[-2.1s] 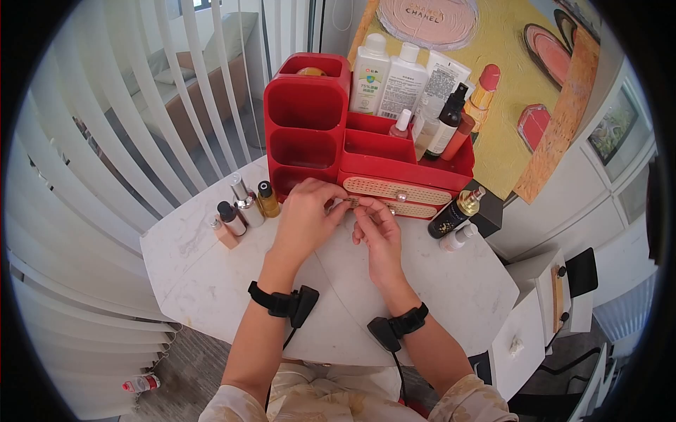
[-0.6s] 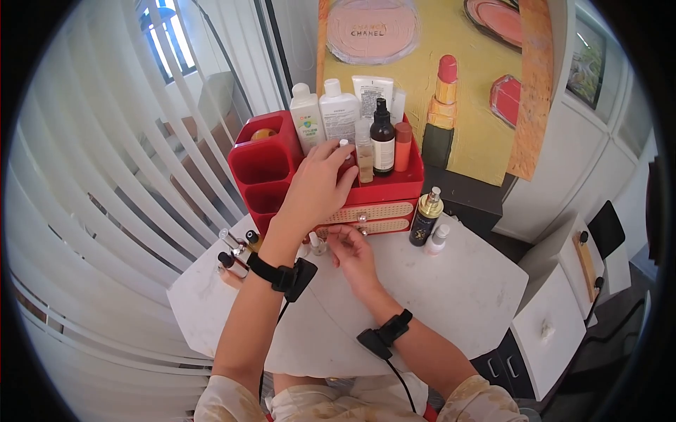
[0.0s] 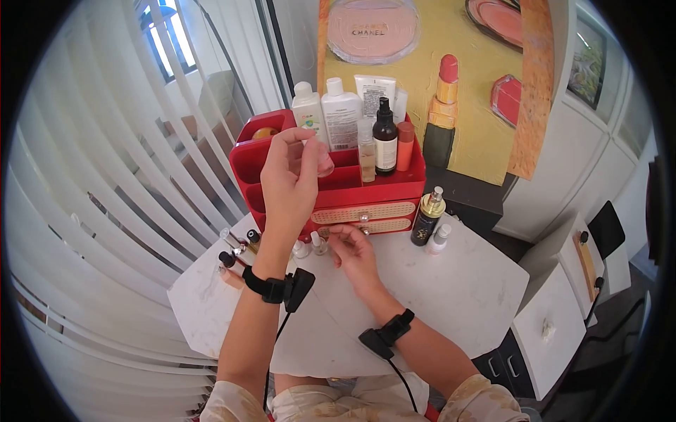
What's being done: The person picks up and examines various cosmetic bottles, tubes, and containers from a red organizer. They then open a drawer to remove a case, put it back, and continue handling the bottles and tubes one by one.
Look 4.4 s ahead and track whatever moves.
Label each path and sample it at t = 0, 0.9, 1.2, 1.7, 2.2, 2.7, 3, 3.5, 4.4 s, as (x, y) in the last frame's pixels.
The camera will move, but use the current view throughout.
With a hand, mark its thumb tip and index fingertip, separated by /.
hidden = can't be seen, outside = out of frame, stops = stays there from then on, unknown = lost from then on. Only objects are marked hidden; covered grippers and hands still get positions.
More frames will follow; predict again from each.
pink nail polish bottle with white cap: (323, 161) (307, 240) (308, 245) (326, 234) (336, 232) (328, 236) (321, 242) stops
left hand: (314, 143)/(316, 136) (290, 210)/(306, 213) (291, 212)/(308, 215) (301, 217)/(311, 212) (312, 223)/(315, 214) (308, 222)/(310, 211) (306, 221)/(308, 213) (307, 220)/(309, 213) (314, 225)/(315, 217)
right hand: (332, 236)/(330, 230) (318, 251)/(307, 244) (314, 254)/(305, 248) (346, 224)/(323, 236) (357, 217)/(332, 231) (347, 226)/(322, 234) (337, 233)/(315, 236) (328, 241)/(316, 234) (332, 238)/(319, 232)

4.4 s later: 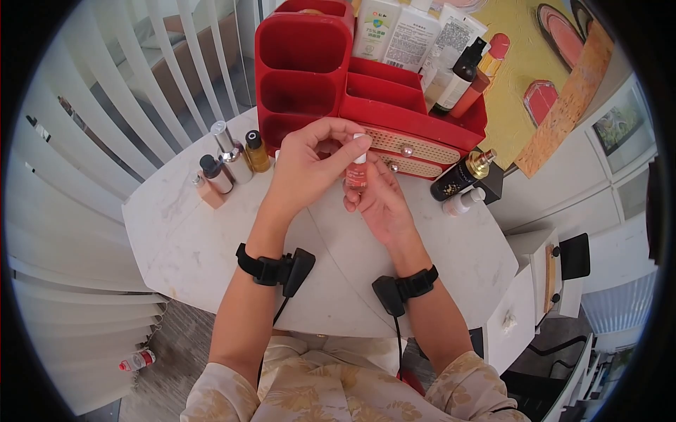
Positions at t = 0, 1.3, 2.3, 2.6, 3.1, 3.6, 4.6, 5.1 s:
coral tube with brown cap: (468, 96) (468, 96) (468, 96) (468, 96) (468, 96) (470, 91) (380, 185) (379, 198)
left hand: (363, 142)/(360, 133) (318, 101)/(331, 121) (310, 96)/(326, 125) (313, 101)/(325, 128) (307, 98)/(324, 128) (312, 99)/(327, 129) (357, 130)/(357, 136) (379, 163)/(372, 156)
right hand: (375, 165)/(355, 153) (351, 175)/(356, 156) (350, 182)/(354, 160) (353, 178)/(356, 153) (382, 151)/(387, 134) (480, 89)/(492, 68) (397, 146)/(362, 159) (393, 157)/(361, 160)

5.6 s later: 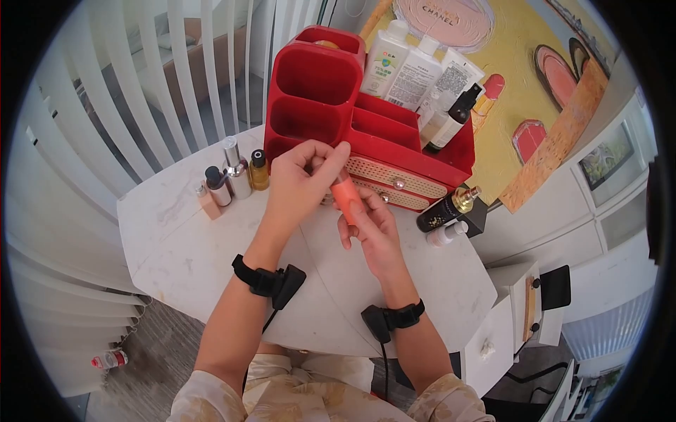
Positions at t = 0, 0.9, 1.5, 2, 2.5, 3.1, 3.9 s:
coral tube with brown cap: (346, 197) (340, 195) (341, 206) (371, 202) (362, 201) (363, 194) (368, 186)
right hand: (356, 203)/(345, 189) (356, 203)/(338, 188) (355, 213)/(335, 195) (367, 204)/(374, 182) (359, 204)/(369, 179) (369, 199)/(376, 178) (454, 119)/(477, 106)

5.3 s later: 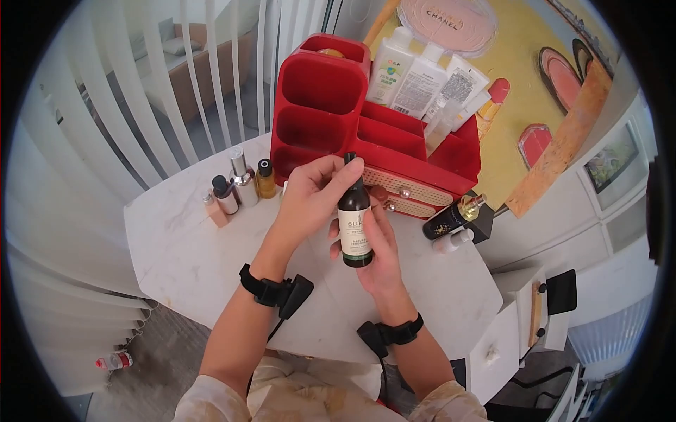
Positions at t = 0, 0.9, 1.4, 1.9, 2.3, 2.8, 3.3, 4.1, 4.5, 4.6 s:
left hand: (356, 161)/(353, 186) (356, 166)/(359, 182) (348, 157)/(357, 177) (350, 160)/(357, 180) (354, 164)/(359, 181) (347, 157)/(364, 176) (350, 163)/(357, 168) (355, 176)/(359, 168) stops
right hand: (370, 211)/(354, 194) (365, 210)/(352, 202) (360, 214)/(350, 198) (352, 218)/(350, 199) (354, 215)/(353, 198) (372, 208)/(353, 202) (360, 212)/(363, 198) (350, 216)/(377, 194) (345, 218)/(377, 194) (344, 218)/(376, 194)

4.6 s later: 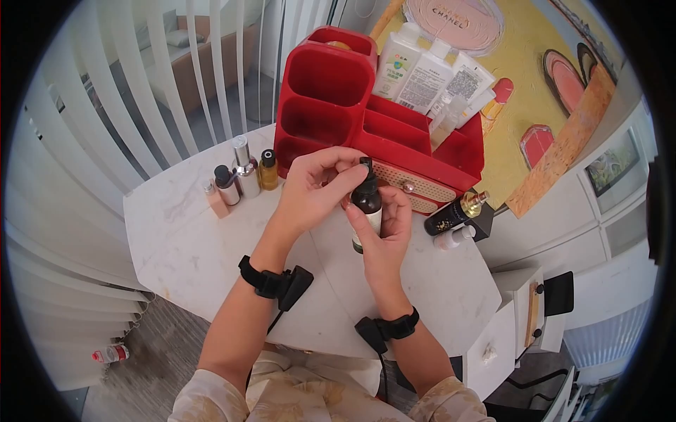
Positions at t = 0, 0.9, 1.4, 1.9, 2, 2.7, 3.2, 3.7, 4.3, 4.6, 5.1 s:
dark spray bottle with cream label: (365, 207) (386, 208) (418, 196) (412, 201) (412, 201) (413, 204) (414, 205) (415, 206) (409, 204) stops
small clear flat bottle with white label: (446, 122) (446, 122) (446, 122) (446, 122) (446, 122) (446, 122) (446, 122) (446, 122) (447, 118) (471, 121) (357, 187)
left hand: (361, 170)/(363, 161) (349, 151)/(364, 155) (351, 155)/(359, 156) (348, 149)/(363, 160) (348, 150)/(363, 161) (351, 152)/(365, 163) (352, 153)/(365, 163) (352, 154)/(364, 163) (352, 153)/(365, 164) (349, 150)/(364, 163) (349, 148)/(358, 158)
right hand: (348, 210)/(381, 187) (375, 208)/(404, 182) (412, 193)/(440, 176) (404, 196)/(432, 180) (405, 196)/(432, 180) (405, 196)/(436, 181) (402, 199)/(434, 183) (406, 194)/(434, 184) (416, 134)/(437, 117) (445, 123)/(467, 106) (352, 201)/(369, 162)

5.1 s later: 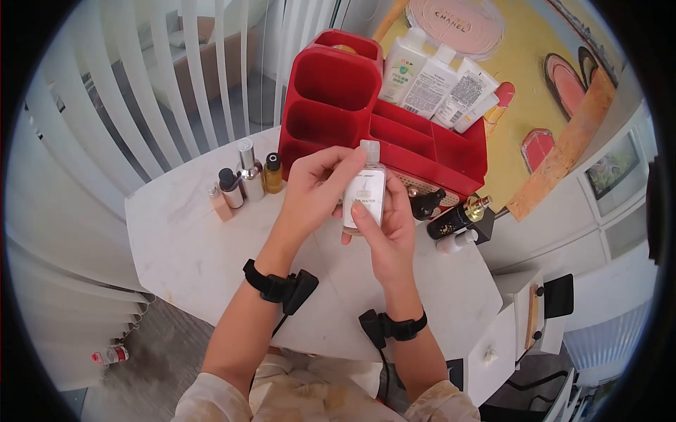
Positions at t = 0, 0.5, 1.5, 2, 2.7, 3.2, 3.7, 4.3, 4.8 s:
small clear flat bottle with white label: (364, 192) (360, 197) (360, 192) (363, 192) (383, 180) (380, 177) (365, 185) (389, 188) (376, 194)
left hand: (357, 153)/(365, 162) (356, 152)/(362, 165) (348, 147)/(358, 153) (344, 140)/(345, 154) (346, 142)/(351, 154) (340, 137)/(349, 147) (341, 142)/(350, 141) (375, 173)/(382, 156) (382, 194)/(381, 167)
right hand: (359, 206)/(375, 166) (367, 203)/(369, 172) (376, 206)/(360, 177) (368, 201)/(369, 186) (418, 202)/(427, 162) (399, 200)/(414, 164) (361, 204)/(373, 174) (409, 194)/(381, 178) (405, 190)/(359, 184)

